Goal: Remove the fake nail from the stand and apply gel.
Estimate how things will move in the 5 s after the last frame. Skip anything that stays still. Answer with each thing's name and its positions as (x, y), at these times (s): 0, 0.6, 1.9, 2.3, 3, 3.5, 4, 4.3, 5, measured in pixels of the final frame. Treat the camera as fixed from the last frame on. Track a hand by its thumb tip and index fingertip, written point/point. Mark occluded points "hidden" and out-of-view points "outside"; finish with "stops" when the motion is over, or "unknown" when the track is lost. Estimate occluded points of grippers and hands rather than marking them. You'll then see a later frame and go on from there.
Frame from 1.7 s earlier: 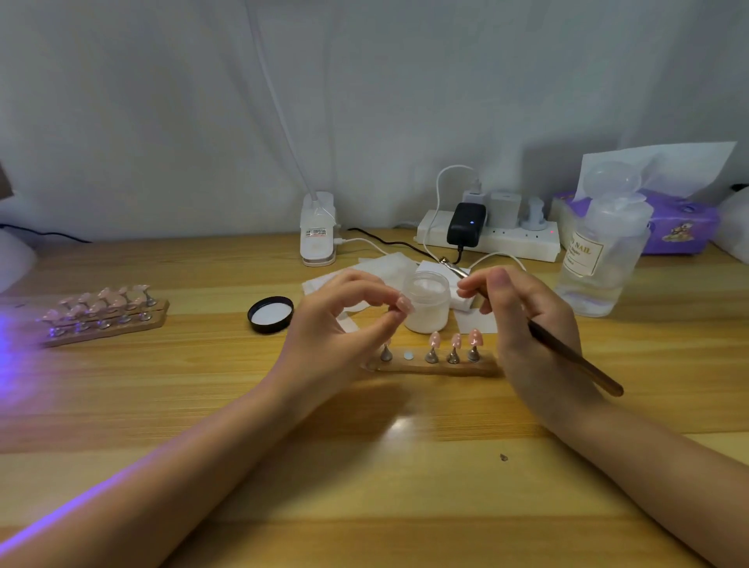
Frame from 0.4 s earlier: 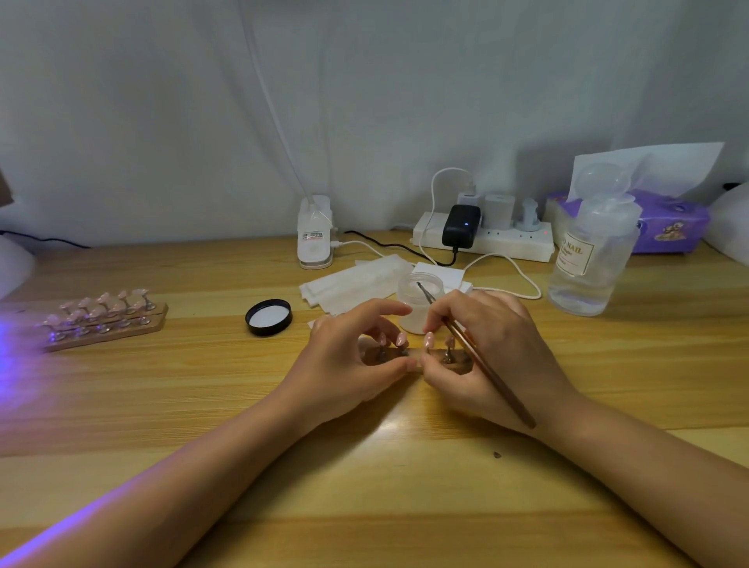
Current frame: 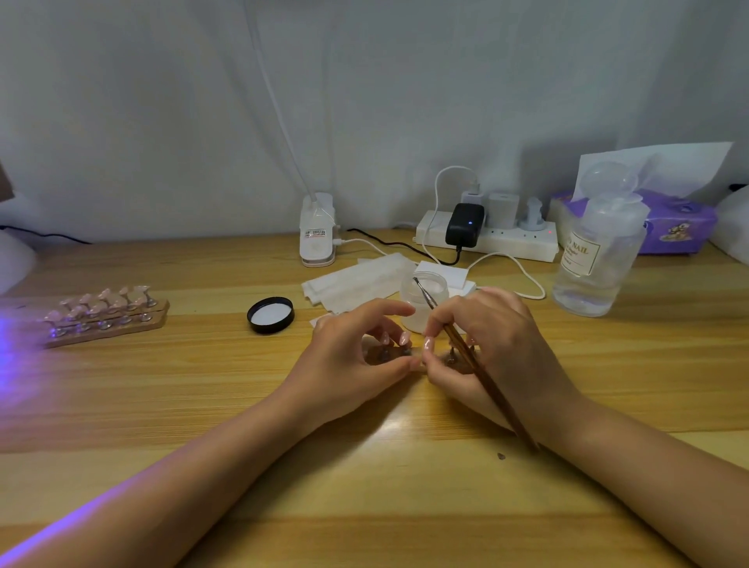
brown-handled nail brush: (477, 365) (487, 360) (449, 234) (507, 224) (544, 335) (542, 365) (531, 357) (546, 364) (542, 367)
pink fake nail on metal peg: (428, 344) (420, 334) (391, 300) (392, 301) (401, 306) (403, 310) stops
left hand: (422, 362)/(421, 308) (426, 347)/(423, 332) (394, 312)/(402, 283) (393, 314)/(402, 293) (394, 317)/(410, 292) (399, 319)/(414, 298) (396, 321)/(413, 302) (397, 321)/(413, 302) (402, 320)/(417, 304)
right hand: (421, 350)/(427, 329) (409, 349)/(423, 317) (392, 253)/(425, 259) (450, 221)/(472, 235) (486, 283)/(462, 290) (502, 295)/(445, 335) (500, 296)/(443, 318) (509, 296)/(450, 328) (505, 297)/(447, 330)

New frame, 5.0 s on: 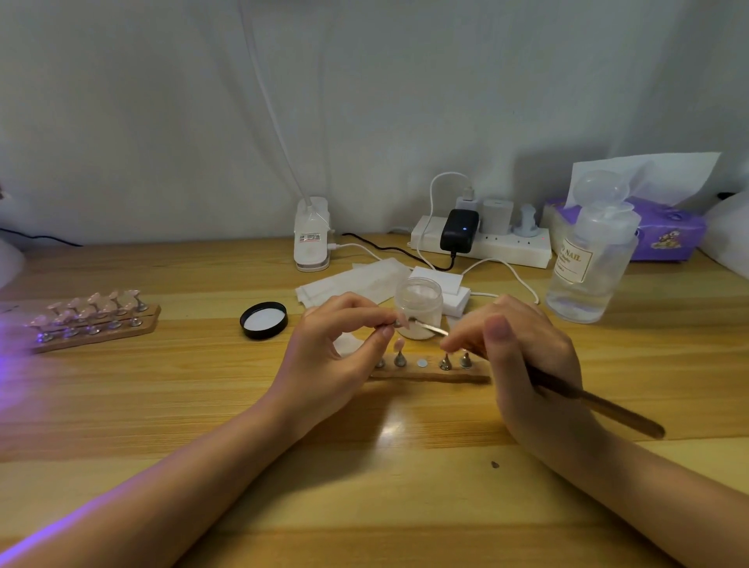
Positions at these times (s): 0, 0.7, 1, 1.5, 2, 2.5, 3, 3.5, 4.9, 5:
brown-handled nail brush: (536, 376) (532, 377) (534, 376) (519, 377) (529, 367) (506, 385) (504, 384) (512, 394) (519, 393) (510, 380)
left hand: (396, 327)/(411, 311) (391, 329)/(408, 311) (394, 328)/(410, 312) (398, 327)/(411, 311) (390, 326)/(402, 304) stops
right hand: (499, 306)/(441, 337) (493, 310)/(438, 341) (495, 308)/(441, 349) (480, 310)/(430, 335) (486, 310)/(453, 313) (458, 326)/(432, 343) (462, 324)/(429, 342) (466, 328)/(430, 355) (481, 322)/(436, 348) (475, 317)/(432, 338)

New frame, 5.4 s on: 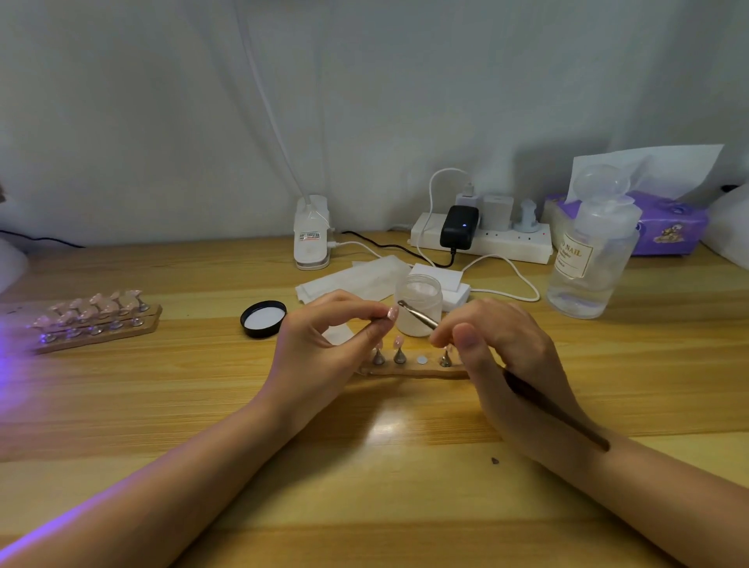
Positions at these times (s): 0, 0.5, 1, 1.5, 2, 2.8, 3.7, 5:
brown-handled nail brush: (507, 376) (497, 396) (503, 404) (514, 392) (500, 381) (502, 378) (498, 372) (534, 377)
right hand: (469, 313)/(430, 335) (443, 333)/(426, 354) (452, 337)/(427, 366) (468, 323)/(436, 351) (456, 319)/(428, 340) (461, 316)/(426, 338) (445, 322)/(421, 322) (493, 310)/(439, 345)

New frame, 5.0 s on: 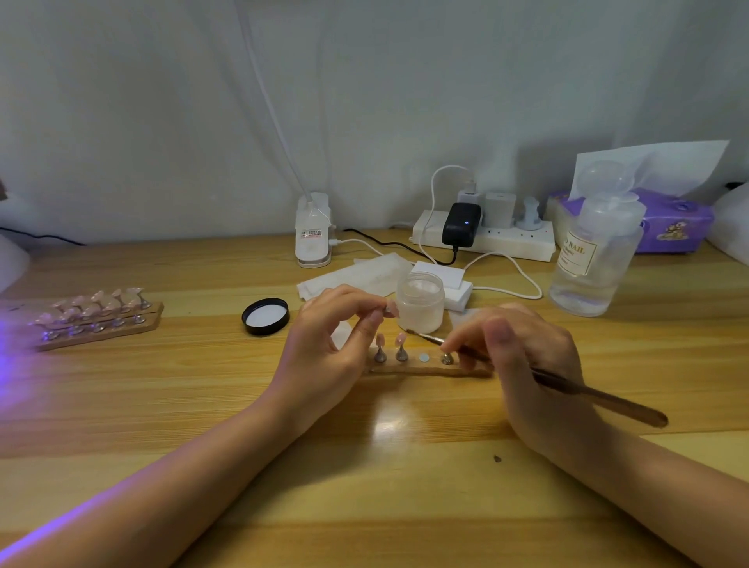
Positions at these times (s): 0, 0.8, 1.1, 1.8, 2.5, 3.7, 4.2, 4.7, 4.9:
brown-handled nail brush: (537, 375) (512, 384) (498, 375) (529, 382) (516, 375) (517, 373) (514, 380) (526, 363) (526, 373)
right hand: (496, 307)/(441, 343) (464, 320)/(426, 349) (454, 319)/(418, 328) (488, 310)/(433, 344) (481, 311)/(427, 341) (478, 305)/(427, 332) (476, 312)/(426, 342) (484, 301)/(437, 335) (483, 303)/(433, 338)

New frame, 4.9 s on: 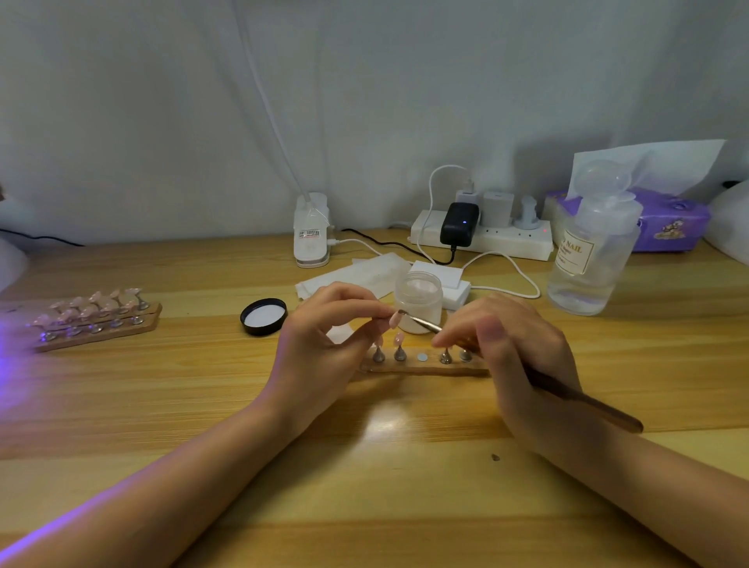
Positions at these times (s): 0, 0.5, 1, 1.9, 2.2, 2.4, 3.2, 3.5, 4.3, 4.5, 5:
brown-handled nail brush: (523, 371) (512, 380) (526, 346) (482, 360) (503, 339) (489, 343) (489, 347) (482, 355) (489, 357) (561, 293) (445, 238)
pink fake nail on metal peg: (393, 319) (394, 314) (395, 312) (419, 338) (442, 318) (432, 330) (417, 343) stops
pink fake nail on metal peg: (446, 354) (446, 354) (446, 354) (446, 354) (446, 354) (446, 354) (446, 354) (439, 343) (415, 338) (396, 320) (387, 304)
left hand: (389, 322)/(396, 301) (392, 319)/(399, 288) (402, 321)/(417, 311) (415, 347)/(439, 320) (434, 360)/(419, 289) (433, 374)/(416, 303) (418, 367)/(413, 318) (418, 365)/(411, 317) (419, 342)/(409, 335) (409, 329)/(410, 315) (393, 317)/(399, 281)
right hand: (481, 302)/(431, 337) (473, 311)/(425, 343) (492, 296)/(448, 307) (411, 348)/(425, 318) (426, 325)/(442, 301) (420, 334)/(433, 316) (427, 349)/(437, 324) (430, 346)/(432, 332) (417, 348)/(420, 313) (504, 247)/(457, 268) (390, 243)/(428, 256)

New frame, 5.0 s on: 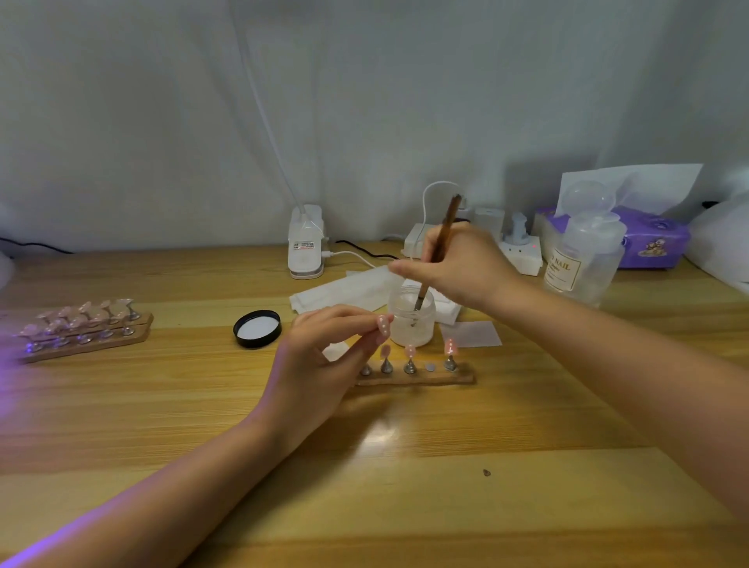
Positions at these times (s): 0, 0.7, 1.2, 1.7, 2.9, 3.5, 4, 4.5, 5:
brown-handled nail brush: (438, 254) (483, 238) (550, 249) (526, 366) (509, 380) (521, 386) (518, 388) (503, 385) (499, 386)
pink fake nail on metal peg: (383, 324) (383, 324) (388, 324) (393, 331) (396, 333) (395, 331) (394, 331) stops
left hand: (387, 333)/(393, 297) (382, 335)/(392, 305) (384, 336)/(395, 311) (385, 335)/(398, 303) (394, 336)/(402, 316) (392, 338)/(400, 316) (391, 337)/(401, 316) (394, 335)/(398, 321) (384, 335)/(393, 321)
right hand: (384, 258)/(422, 272) (445, 208)/(459, 243) (517, 206)/(485, 235) (475, 310)/(443, 329) (467, 318)/(420, 345) (476, 319)/(427, 358) (472, 318)/(423, 352) (457, 321)/(415, 343) (453, 326)/(413, 342)

